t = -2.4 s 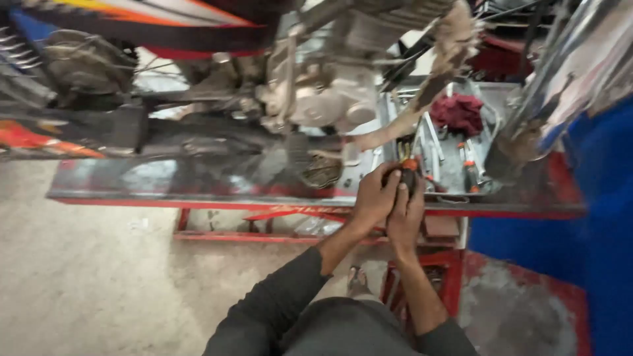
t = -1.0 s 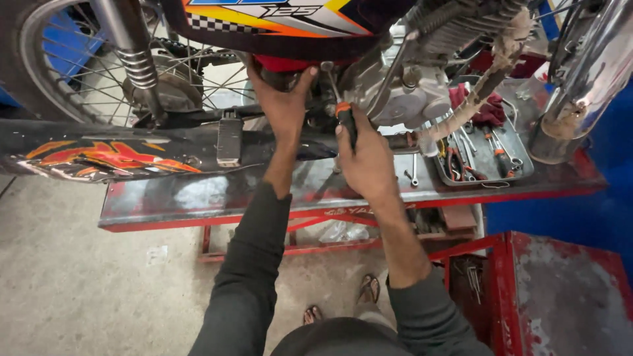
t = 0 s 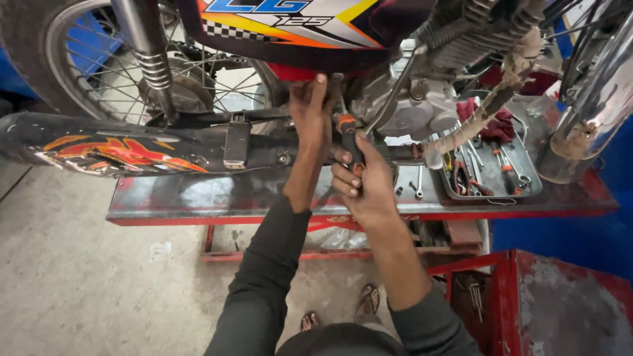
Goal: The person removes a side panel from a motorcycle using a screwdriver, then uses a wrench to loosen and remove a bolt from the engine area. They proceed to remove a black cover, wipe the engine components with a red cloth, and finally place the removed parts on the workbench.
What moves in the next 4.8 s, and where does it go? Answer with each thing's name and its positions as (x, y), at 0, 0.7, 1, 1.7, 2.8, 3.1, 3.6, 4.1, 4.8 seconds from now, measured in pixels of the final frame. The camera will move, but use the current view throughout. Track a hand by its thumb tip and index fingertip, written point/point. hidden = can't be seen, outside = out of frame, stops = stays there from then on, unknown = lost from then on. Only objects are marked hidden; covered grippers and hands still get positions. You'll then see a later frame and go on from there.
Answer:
orange and black screwdriver: (347, 129) (353, 223) (339, 188) (334, 184) stops
CG 125 motorcycle side panel: (302, 32) (302, 32) (302, 32) (302, 32) (326, 9) (325, 7) (323, 8) (331, 9) (333, 5)
left hand: (322, 73)/(310, 74) (342, 202)/(339, 202) (342, 199)/(336, 193) (331, 114)/(329, 114) (249, 10)/(229, 14) (254, 10)/(242, 6) (256, 11)/(237, 14) (252, 15)/(245, 9) (263, 13)/(254, 7)
right hand: (358, 128)/(350, 150) (358, 224)/(355, 223) (345, 202)/(350, 186) (391, 116)/(389, 103) outside outside outside outside outside

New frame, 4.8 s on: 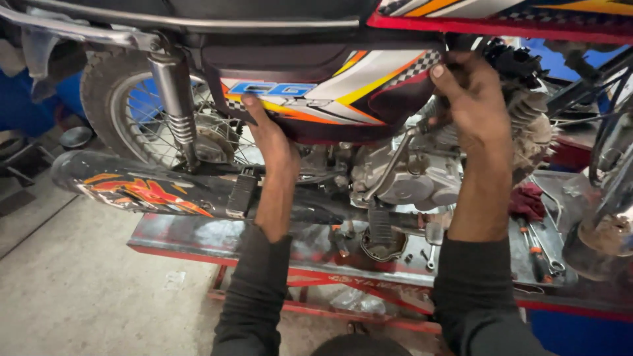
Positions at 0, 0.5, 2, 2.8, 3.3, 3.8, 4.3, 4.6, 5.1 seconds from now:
CG 125 motorcycle side panel: (324, 89) (319, 97) (247, 273) (223, 241) stops
steel T-handle socket wrench: hidden hidden hidden hidden hidden hidden (504, 241) (503, 221) (513, 219)
left hand: (245, 100)/(253, 89) (228, 101)/(237, 91) (194, 272)/(190, 285) (200, 256)/(189, 264) (287, 263)/(288, 262) (393, 274)/(394, 273) (481, 274)/(478, 271) (489, 261)/(486, 260) (486, 251)/(483, 251)
right hand: (436, 66)/(441, 59) (424, 81)/(438, 70) (304, 253)/(312, 251) (258, 245)/(270, 240) (306, 258)/(307, 254) (401, 269)/(402, 266) (498, 270)/(496, 266) (499, 242)/(499, 237) (512, 228)/(505, 233)

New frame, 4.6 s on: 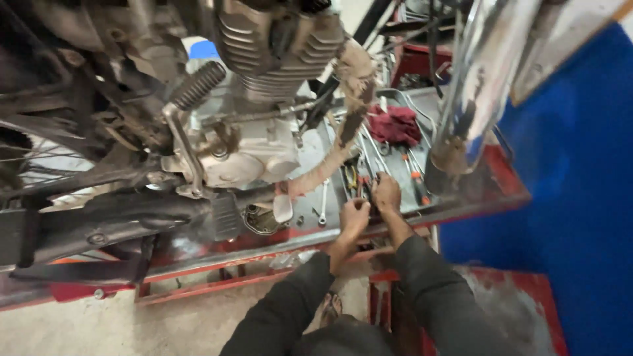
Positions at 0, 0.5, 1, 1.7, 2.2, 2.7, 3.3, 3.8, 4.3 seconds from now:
steel T-handle socket wrench: (374, 158) (376, 157) (373, 202) (240, 346) outside outside outside outside outside
left hand: (367, 203)/(366, 201) (358, 197)/(357, 196) (371, 191)/(367, 187) (247, 336)/(252, 322) outside (77, 280)/(45, 282) unknown
right hand: (375, 180)/(376, 174) (377, 166)/(375, 171) (377, 222)/(368, 225) outside/(246, 327) outside (25, 326)/(18, 345) outside outside outside

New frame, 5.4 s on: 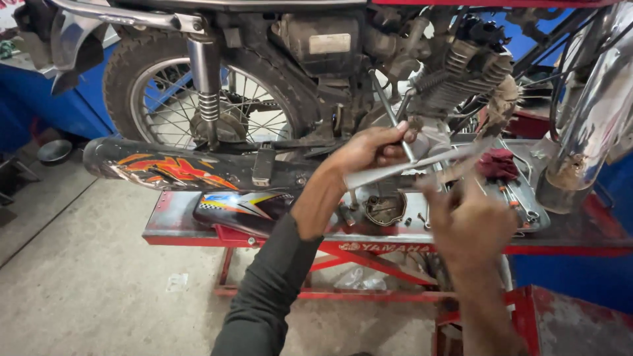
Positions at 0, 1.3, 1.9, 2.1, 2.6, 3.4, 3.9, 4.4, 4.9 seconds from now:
steel T-handle socket wrench: (396, 124) (399, 118) (397, 118) (395, 122) (397, 133) (434, 136) (394, 141) (305, 119) (276, 103)
left hand: (406, 122)/(408, 139) (408, 116)/(409, 130) (406, 110)/(410, 123) (373, 83)/(382, 86) (371, 61)/(375, 68) (368, 64)/(379, 62) (346, 89)/(366, 86) (273, 45)/(293, 60) (249, 48)/(260, 58)
right hand: (415, 192)/(453, 196) (430, 154)/(468, 108) (394, 154)/(423, 133) (403, 156)/(407, 143) (406, 174)/(414, 154) (455, 186)/(449, 178) (419, 184)/(407, 179) (301, 140)/(290, 141) (269, 110)/(253, 105)

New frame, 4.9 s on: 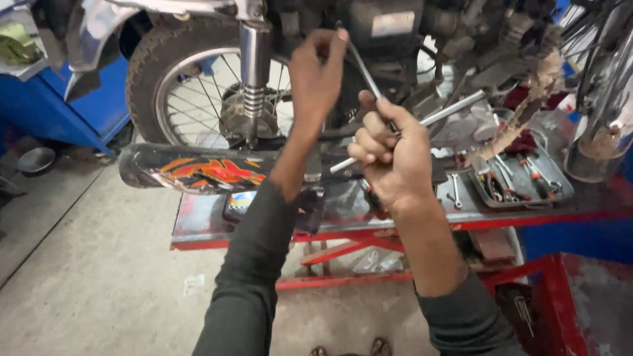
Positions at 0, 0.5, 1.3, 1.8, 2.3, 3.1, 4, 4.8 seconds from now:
steel T-handle socket wrench: (376, 94) (379, 73) (394, 58) (370, 91) (367, 82) (367, 72) (366, 53) (366, 59)
left hand: (340, 33)/(344, 44) (424, 61)/(386, 108) (423, 43)/(395, 107) (349, 102)/(323, 66) (369, 70)/(365, 62) (381, 65)/(367, 55) (360, 55)/(362, 45) (370, 41)/(363, 42)
right hand: (380, 103)/(361, 99) (328, 100)/(347, 134) (387, 106)/(374, 149) (386, 64)/(409, 79) (448, 64)/(433, 65) (303, 167)/(313, 114) (322, 156)/(339, 122) (316, 159)/(329, 118)

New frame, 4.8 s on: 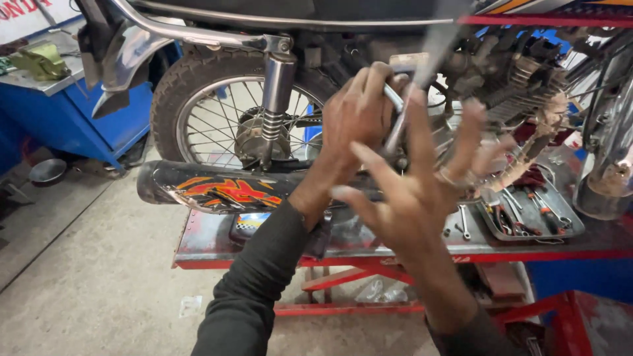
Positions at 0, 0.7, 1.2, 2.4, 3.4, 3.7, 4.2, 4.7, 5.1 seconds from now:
steel T-handle socket wrench: (395, 99) (401, 111) (389, 113) (400, 171) (422, 282) (449, 285) (502, 261) (505, 239) (528, 209)
left hand: (397, 83)/(389, 82) (395, 109)/(392, 89) (351, 61)/(352, 64) (356, 106)/(363, 109) (382, 276)/(382, 279) (420, 261)/(417, 264) (474, 241)/(471, 241) (485, 231)/(482, 231) (476, 226)/(475, 226)
right hand: (347, 189)/(357, 150) (395, 120)/(405, 94) (409, 160)/(404, 118) (430, 223)/(425, 204) (445, 320)/(442, 308) (464, 321)/(462, 309) (511, 284)/(510, 274) (515, 258)/(512, 248) (535, 234)/(533, 221)

